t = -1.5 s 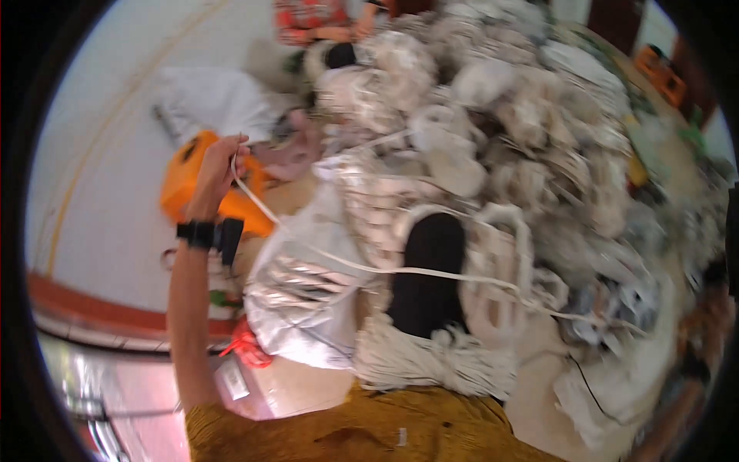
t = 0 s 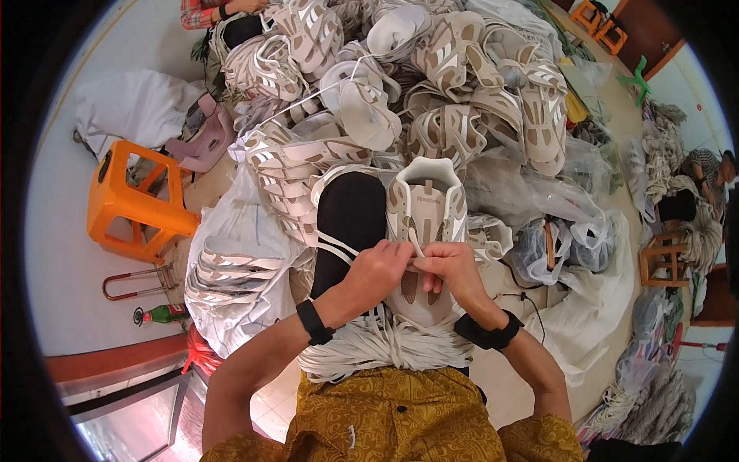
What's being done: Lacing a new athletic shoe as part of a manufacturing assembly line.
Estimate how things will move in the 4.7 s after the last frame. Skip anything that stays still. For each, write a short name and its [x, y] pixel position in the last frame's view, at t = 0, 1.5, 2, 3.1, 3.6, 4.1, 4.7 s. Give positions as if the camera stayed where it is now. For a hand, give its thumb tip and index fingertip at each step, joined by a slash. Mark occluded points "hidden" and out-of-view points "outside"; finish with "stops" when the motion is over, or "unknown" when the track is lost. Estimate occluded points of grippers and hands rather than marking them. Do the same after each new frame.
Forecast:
flat cream shoelace: [413, 256] [427, 265] [426, 266] [422, 260] [414, 254] [401, 246] [415, 245]
left hand: [402, 262]/[404, 255] [424, 241]/[421, 244] [425, 244]/[425, 244] [428, 249]/[430, 249] [392, 227]/[397, 223] [391, 202]/[396, 196] [133, 203]/[130, 201]
right hand: [418, 258]/[419, 269] [443, 263]/[445, 258] [440, 261]/[447, 262] [435, 257]/[436, 244] [433, 260]/[432, 226] [406, 257]/[404, 253] [614, 205]/[612, 205]

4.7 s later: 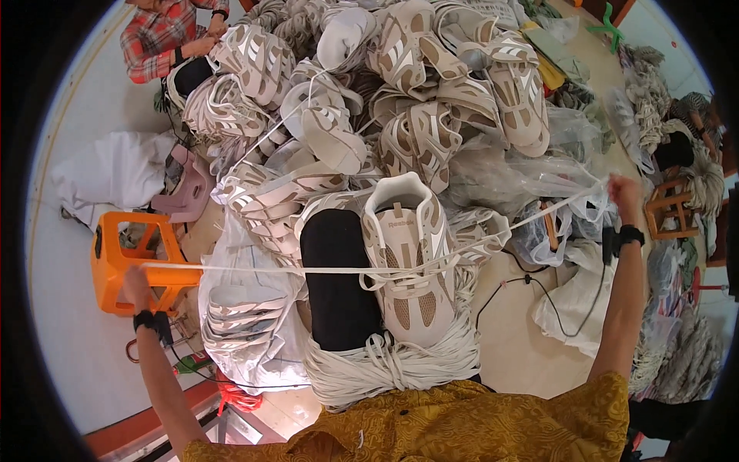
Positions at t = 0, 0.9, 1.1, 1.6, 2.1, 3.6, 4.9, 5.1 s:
left hand: [137, 269]/[133, 268] [371, 277]/[367, 275] [347, 264]/[346, 258] [387, 278]/[396, 269] [385, 283]/[388, 277] [354, 257]/[352, 248] [390, 287]/[389, 281] [389, 290]/[391, 284]
right hand: [612, 177]/[611, 177] [465, 236]/[460, 231] [489, 238]/[483, 229] [488, 238]/[483, 229] [517, 213]/[516, 208] [426, 268]/[414, 262] [411, 270]/[392, 251] [416, 275]/[399, 250]

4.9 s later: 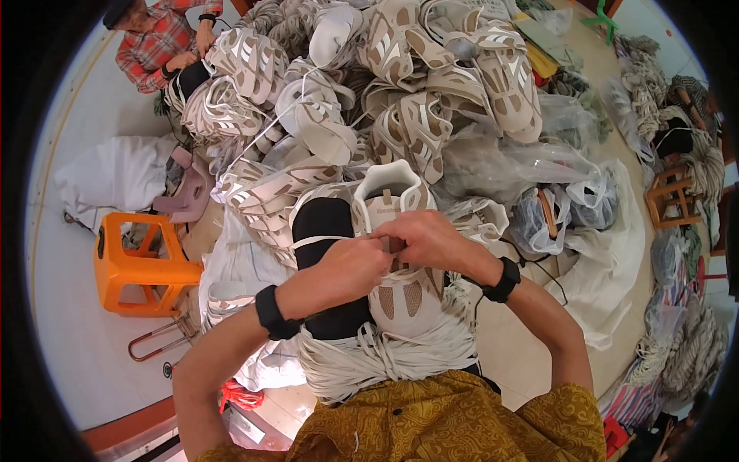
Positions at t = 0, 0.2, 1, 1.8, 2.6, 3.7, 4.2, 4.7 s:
flat cream shoelace: [398, 268] [397, 266] [403, 248] [386, 248] [384, 250] [403, 259] [399, 270] [389, 270]
left hand: [379, 274]/[378, 268] [378, 277]/[380, 271] [368, 250]/[366, 243] [367, 261]/[367, 255] [373, 268]/[373, 262] [385, 274]/[387, 266] [382, 278]/[385, 273] [367, 282]/[369, 276]
right hand: [400, 256]/[380, 238] [405, 260]/[386, 235] [433, 233]/[422, 218] [409, 260]/[400, 245] [403, 273]/[386, 243] [420, 253]/[408, 232] [399, 251]/[388, 242] [385, 252]/[370, 239]

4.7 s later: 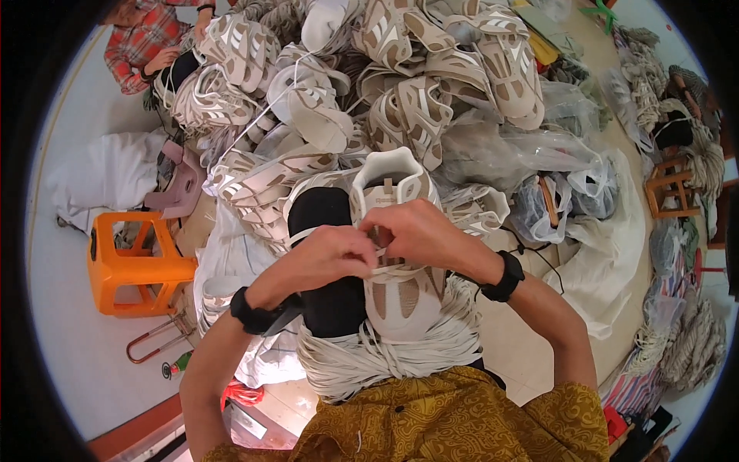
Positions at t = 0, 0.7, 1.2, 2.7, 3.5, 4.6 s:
flat cream shoelace: [390, 263] [392, 260] [394, 252] [400, 246] [418, 239] [403, 245]
left hand: [367, 277]/[369, 270] [365, 278]/[365, 267] [370, 259]/[369, 253] [363, 244]/[358, 233] [417, 247]/[415, 245] [356, 228]/[356, 221]
right hand: [386, 244]/[369, 230] [395, 240]/[379, 232] [404, 232]/[386, 227] [442, 268]/[435, 261] [437, 235]/[419, 211] [432, 228]/[434, 226]

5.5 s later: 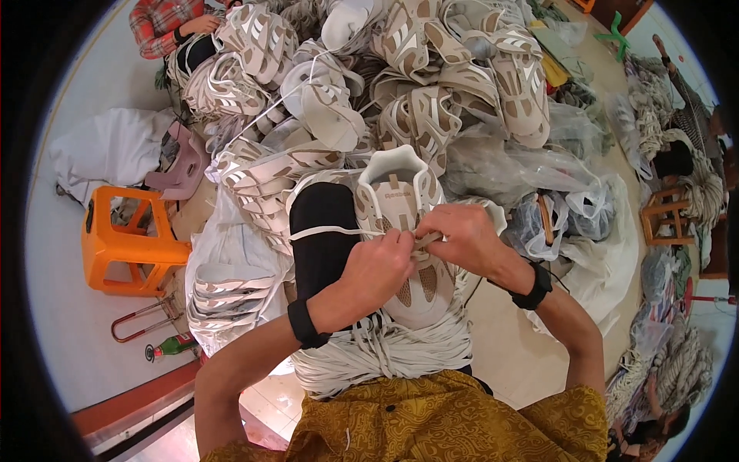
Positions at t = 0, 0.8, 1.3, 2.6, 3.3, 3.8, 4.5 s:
flat cream shoelace: [418, 245] [406, 245] [403, 244] [389, 247] [413, 252] [403, 247] [389, 252]
left hand: [409, 262]/[405, 248] [377, 230]/[376, 223] [370, 240]/[362, 236] [312, 227]/[311, 215] [405, 262]/[403, 255] [347, 250]/[338, 244] [268, 236]/[271, 231]
right hand: [432, 242]/[426, 232] [434, 240]/[429, 232] [439, 253]/[441, 247] [420, 256]/[411, 252] [427, 254]/[421, 246] [430, 247]/[431, 238] [419, 254]/[421, 237]

